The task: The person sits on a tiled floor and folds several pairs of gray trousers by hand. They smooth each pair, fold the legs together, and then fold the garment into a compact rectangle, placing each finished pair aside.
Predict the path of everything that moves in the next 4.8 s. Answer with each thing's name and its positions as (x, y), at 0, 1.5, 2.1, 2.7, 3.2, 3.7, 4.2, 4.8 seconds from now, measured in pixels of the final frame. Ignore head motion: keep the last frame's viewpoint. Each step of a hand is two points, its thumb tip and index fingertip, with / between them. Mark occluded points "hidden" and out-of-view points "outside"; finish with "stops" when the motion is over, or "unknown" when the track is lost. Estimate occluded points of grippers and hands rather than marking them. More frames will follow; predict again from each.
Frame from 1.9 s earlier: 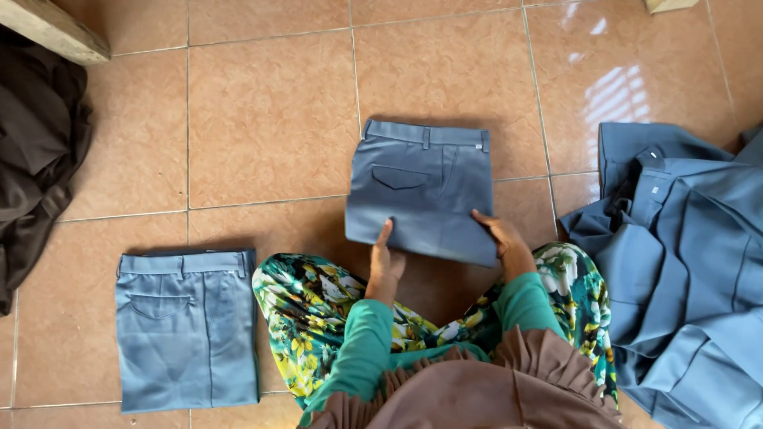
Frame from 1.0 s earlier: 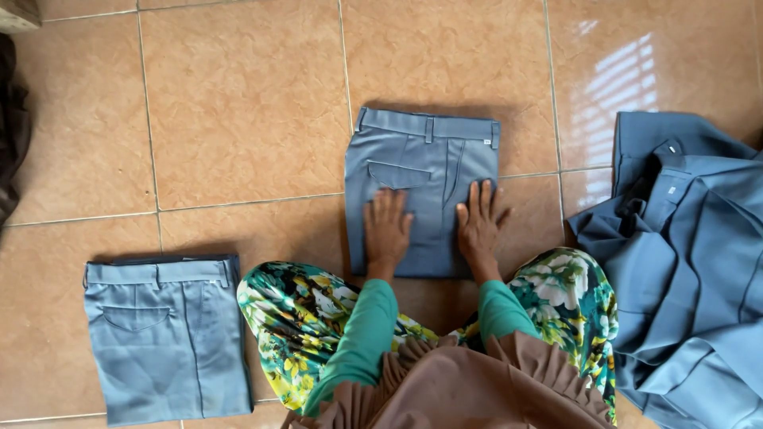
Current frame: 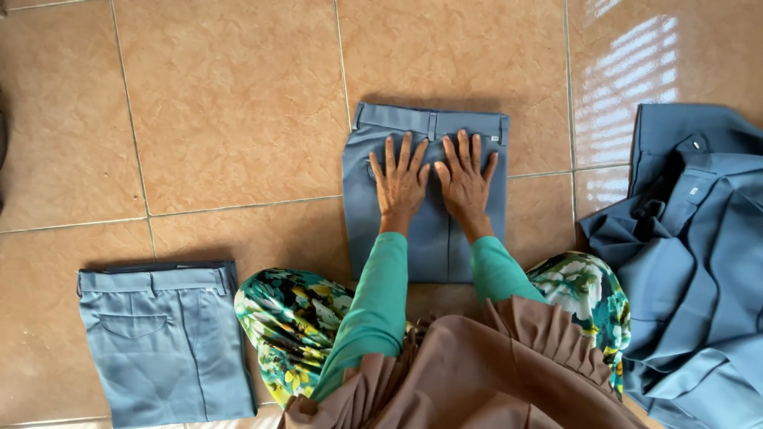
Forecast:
gray-blue trousers: (426, 194) (424, 179) (151, 286) (183, 329) (173, 343) stops
left hand: (426, 163)/(423, 138) (367, 172)/(350, 169) (85, 320)/(72, 327) (140, 348)/(130, 350) (138, 332)/(85, 338) (193, 288)/(158, 289) (303, 223)/(276, 209) (409, 203)/(388, 184)
right hand: (436, 164)/(448, 137) (455, 162)/(474, 150) (203, 274)/(220, 241) (236, 319)/(247, 289) (209, 292)/(202, 258) (203, 286)/(196, 256) (321, 224)/(326, 195) (428, 208)/(450, 184)

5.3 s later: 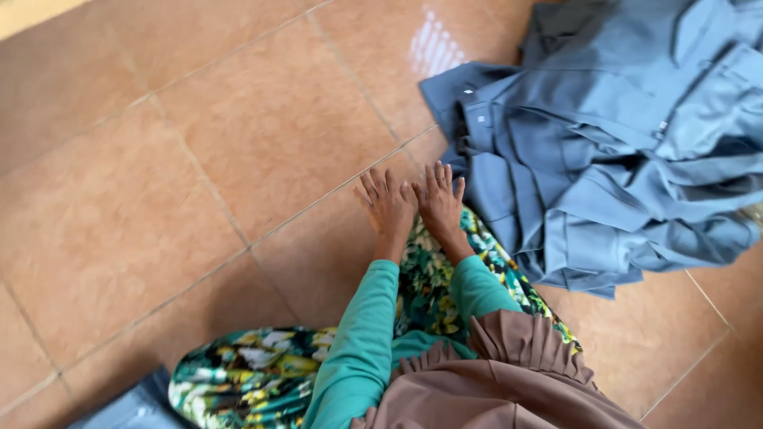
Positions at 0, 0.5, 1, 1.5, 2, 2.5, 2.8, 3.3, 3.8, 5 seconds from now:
gray-blue trousers: hidden (694, 162) (689, 157) (610, 178) (605, 201) (577, 196) (573, 184) (538, 114) (503, 151) (314, 188)
left hand: (406, 186)/(389, 171) (534, 186)/(521, 171) (547, 174)/(541, 163) (538, 185)/(518, 177) (542, 233)/(542, 230) (539, 160)/(519, 151) (521, 145)/(505, 157) (447, 84)/(453, 104) (461, 145)/(441, 165) (337, 197)/(333, 183)
right hand: (414, 182)/(429, 165) (571, 166)/(579, 157) (593, 177)/(605, 164) (511, 231)/(504, 214) (547, 183)/(597, 152) (521, 229)/(523, 209) (512, 196)/(516, 183) (539, 88)/(558, 62) (449, 192)/(464, 157) (340, 228)/(315, 211)

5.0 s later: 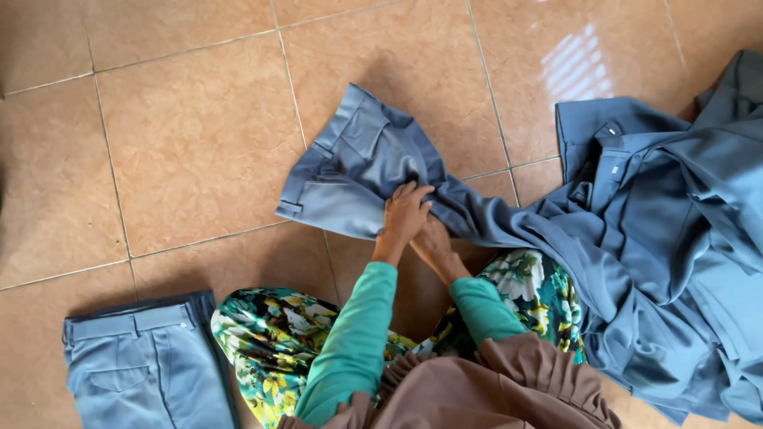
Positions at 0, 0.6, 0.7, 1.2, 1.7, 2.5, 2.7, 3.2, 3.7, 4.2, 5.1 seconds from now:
gray-blue trousers: (411, 185) (376, 192) (373, 191) (371, 186) (371, 191) (338, 199) (324, 186) (263, 197) (303, 207) stops
left hand: (427, 198)/(428, 182) (348, 189)/(345, 169) (349, 197)/(345, 186) (408, 211)/(421, 211) (382, 224)/(375, 219) (344, 222)/(343, 239) (316, 212)/(320, 228) (311, 231)/(314, 234) (382, 248)/(387, 262) (360, 253)/(359, 244) (349, 251)/(350, 252)
right hand: (417, 230)/(399, 203) (411, 220)/(406, 185) (414, 209)/(414, 182) (409, 151)/(408, 150) (424, 163)/(428, 141) (406, 216)/(392, 201) (416, 229)/(396, 210) (424, 210)/(427, 193) (502, 144)/(521, 132) (491, 190)/(515, 175) (493, 188)/(509, 183)

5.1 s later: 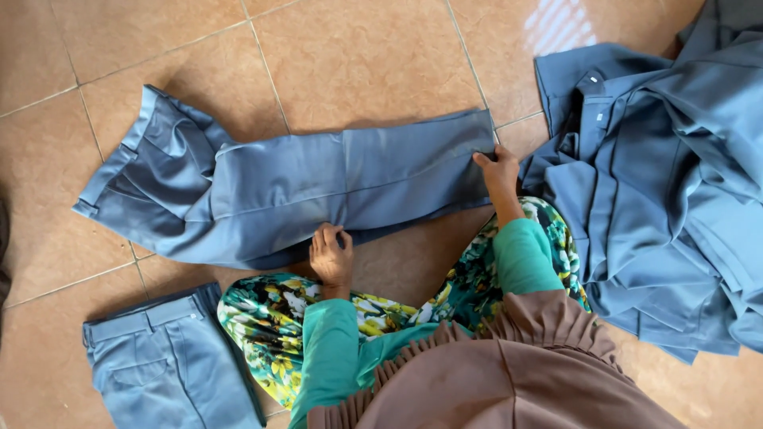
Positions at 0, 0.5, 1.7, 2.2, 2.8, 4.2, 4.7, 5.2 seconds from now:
gray-blue trousers: (292, 193) (296, 199) (359, 167) (347, 172) (333, 175) (345, 178) (342, 173) (341, 171)
left hand: (340, 233)/(340, 232) (348, 244)/(348, 240) (429, 183)/(417, 158) (440, 166)/(443, 163) (362, 181)/(349, 179) (388, 197)/(376, 171) (242, 162)/(240, 138) (228, 131)/(218, 105)
right hand: (474, 155)/(490, 149) (477, 157)/(491, 150) (591, 100)/(593, 90) (425, 119)/(440, 94) (464, 161)/(482, 145) (378, 157)/(374, 146) (293, 132)/(297, 120) (307, 112)/(299, 99)

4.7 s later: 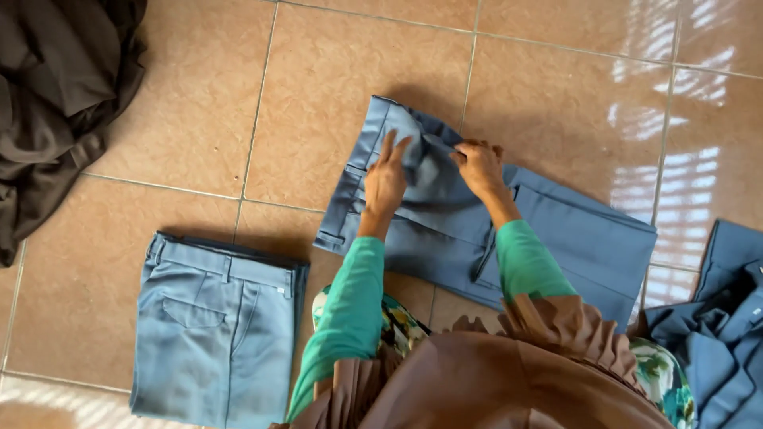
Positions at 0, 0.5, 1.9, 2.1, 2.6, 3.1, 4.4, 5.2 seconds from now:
gray-blue trousers: (477, 220) (481, 220) (473, 224) (479, 227) (482, 231) (479, 231) (487, 235) (486, 231)
left hand: (398, 162)/(412, 141) (392, 121)/(399, 94) (470, 291)/(474, 277) (473, 292)/(481, 278) (475, 299)/(475, 302) (468, 294)/(468, 296) (483, 264)/(496, 237) (479, 291)/(487, 256)
right hand: (447, 154)/(454, 144) (484, 150)/(485, 134) (526, 305)/(530, 304) (534, 309)/(536, 310) (527, 312)/(535, 311) (539, 321)/(543, 324) (601, 258)/(636, 258) (634, 281)/(637, 277)

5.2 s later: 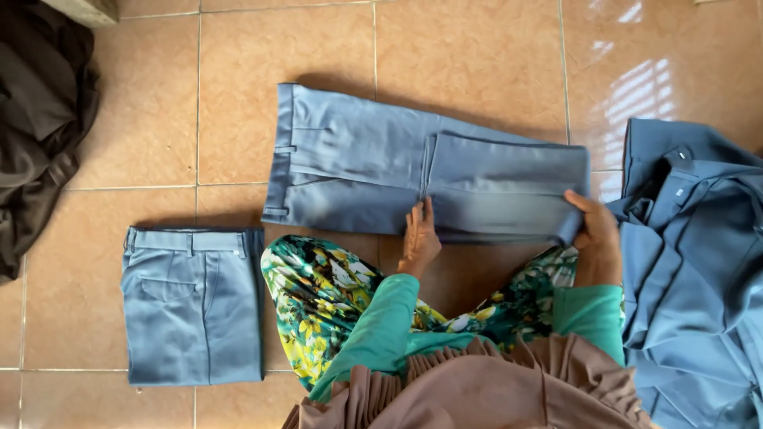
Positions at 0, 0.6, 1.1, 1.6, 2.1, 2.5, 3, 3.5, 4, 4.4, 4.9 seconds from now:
gray-blue trousers: (423, 175) (450, 184) (440, 186) (430, 187) stops
left hand: (429, 232)/(428, 197) (498, 238)/(498, 219) (394, 194)/(383, 186) (421, 196)/(419, 177) (406, 174)/(392, 149) (406, 162)/(398, 137) (407, 162)/(398, 138) (407, 163)/(397, 139) (406, 162)/(396, 139) (408, 162)/(396, 138) (414, 199)/(403, 176)
right hand: (561, 190)/(571, 190) (498, 160)/(511, 147) (416, 208)/(417, 191) (434, 192)/(432, 175) (458, 174)/(469, 155) (481, 151)/(488, 132) (465, 145)/(469, 131) (468, 149)/(479, 135) (452, 145)/(458, 127) (489, 178)/(503, 157) (476, 204)/(491, 183)

